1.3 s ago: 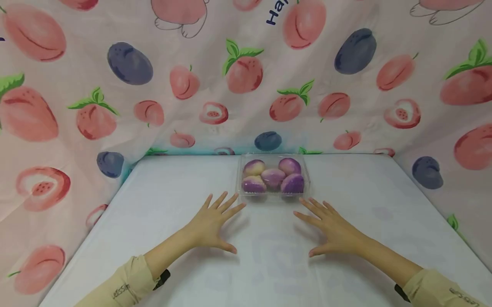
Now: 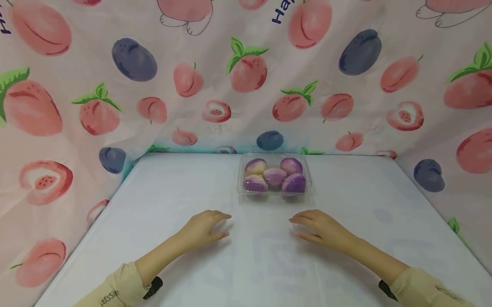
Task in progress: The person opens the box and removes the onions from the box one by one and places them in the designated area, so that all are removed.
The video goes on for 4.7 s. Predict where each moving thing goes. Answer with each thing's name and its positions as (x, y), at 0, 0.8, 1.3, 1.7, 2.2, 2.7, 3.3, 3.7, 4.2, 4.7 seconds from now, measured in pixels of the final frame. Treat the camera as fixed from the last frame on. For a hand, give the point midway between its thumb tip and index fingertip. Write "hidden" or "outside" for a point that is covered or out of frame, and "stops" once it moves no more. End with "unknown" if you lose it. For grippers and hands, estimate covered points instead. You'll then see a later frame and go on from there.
left hand: (230, 224) (231, 187) (235, 185) (239, 187) stops
right hand: (292, 226) (265, 202) (251, 190) (240, 187) (238, 194) (238, 192) (240, 189) (241, 188) (243, 190) (254, 196)

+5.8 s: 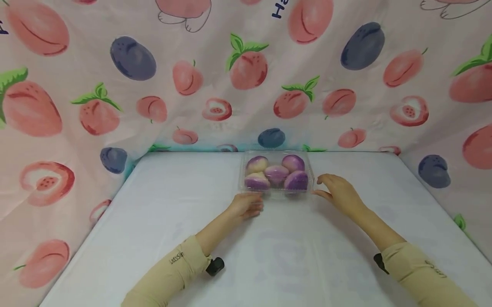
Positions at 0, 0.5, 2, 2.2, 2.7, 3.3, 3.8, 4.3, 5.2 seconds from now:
left hand: (261, 196) (279, 195) (291, 190) (293, 190) (292, 194) (286, 199) (244, 180) (241, 175) (249, 177)
right hand: (316, 188) (313, 190) (313, 169) (314, 171) (315, 168) (314, 168) (314, 161) (315, 158) (314, 147)

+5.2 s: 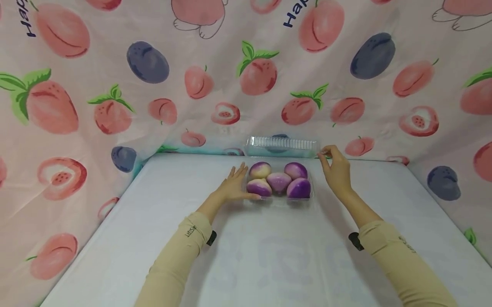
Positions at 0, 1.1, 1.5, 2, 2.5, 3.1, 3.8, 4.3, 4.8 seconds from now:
clear plastic clamshell box: (280, 176) (278, 186) (279, 192) (281, 201) (281, 205) stops
purple onion: (299, 188) (298, 204) (301, 212) (303, 219) (305, 225) stops
purple onion: (296, 171) (295, 184) (296, 190) (298, 194) (299, 198) stops
left hand: (255, 180) (251, 192) (251, 203) unknown
right hand: (321, 153) (322, 150) (322, 144) (319, 157) (316, 166) (311, 172) (310, 172) (307, 178) (306, 192)

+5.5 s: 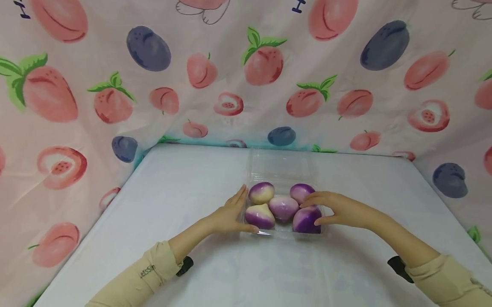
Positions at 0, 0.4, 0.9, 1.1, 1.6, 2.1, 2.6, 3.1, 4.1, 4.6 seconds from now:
purple onion: (307, 220) (308, 221) (307, 222) (307, 222) (309, 220) (310, 215) (313, 205) (319, 198) (342, 181) (339, 181)
right hand: (309, 215) (308, 218) (307, 223) (308, 222) (311, 219) (313, 214) (317, 204) (325, 196) (350, 174) (348, 172)

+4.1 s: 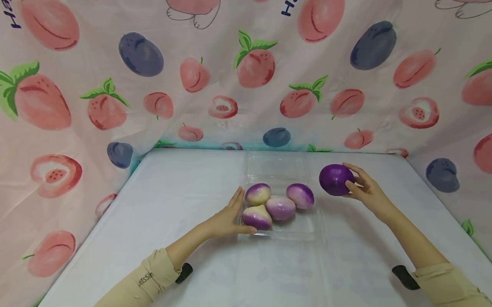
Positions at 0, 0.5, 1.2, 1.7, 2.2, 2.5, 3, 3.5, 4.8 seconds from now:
purple onion: (336, 180) (333, 180) (328, 184) stops
right hand: (343, 172) (342, 171) (336, 178) (335, 178) (340, 177) (343, 176) (343, 173) (328, 178) (306, 193)

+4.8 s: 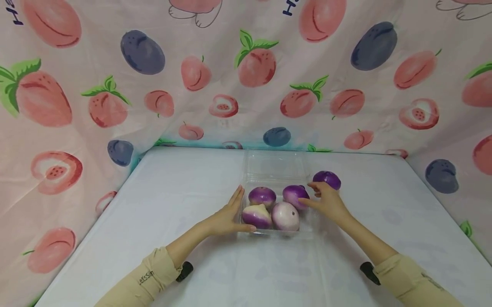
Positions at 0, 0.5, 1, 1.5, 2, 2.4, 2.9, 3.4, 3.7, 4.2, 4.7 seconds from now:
purple onion: (296, 197) (296, 196) (297, 196) (296, 193) (299, 187) (301, 186) (311, 183) (327, 179) (335, 178) (347, 179) (356, 178)
right hand: (305, 192) (301, 194) (300, 195) (300, 192) (304, 186) (306, 185) (315, 183) (331, 178) (339, 179) (351, 179) (360, 178)

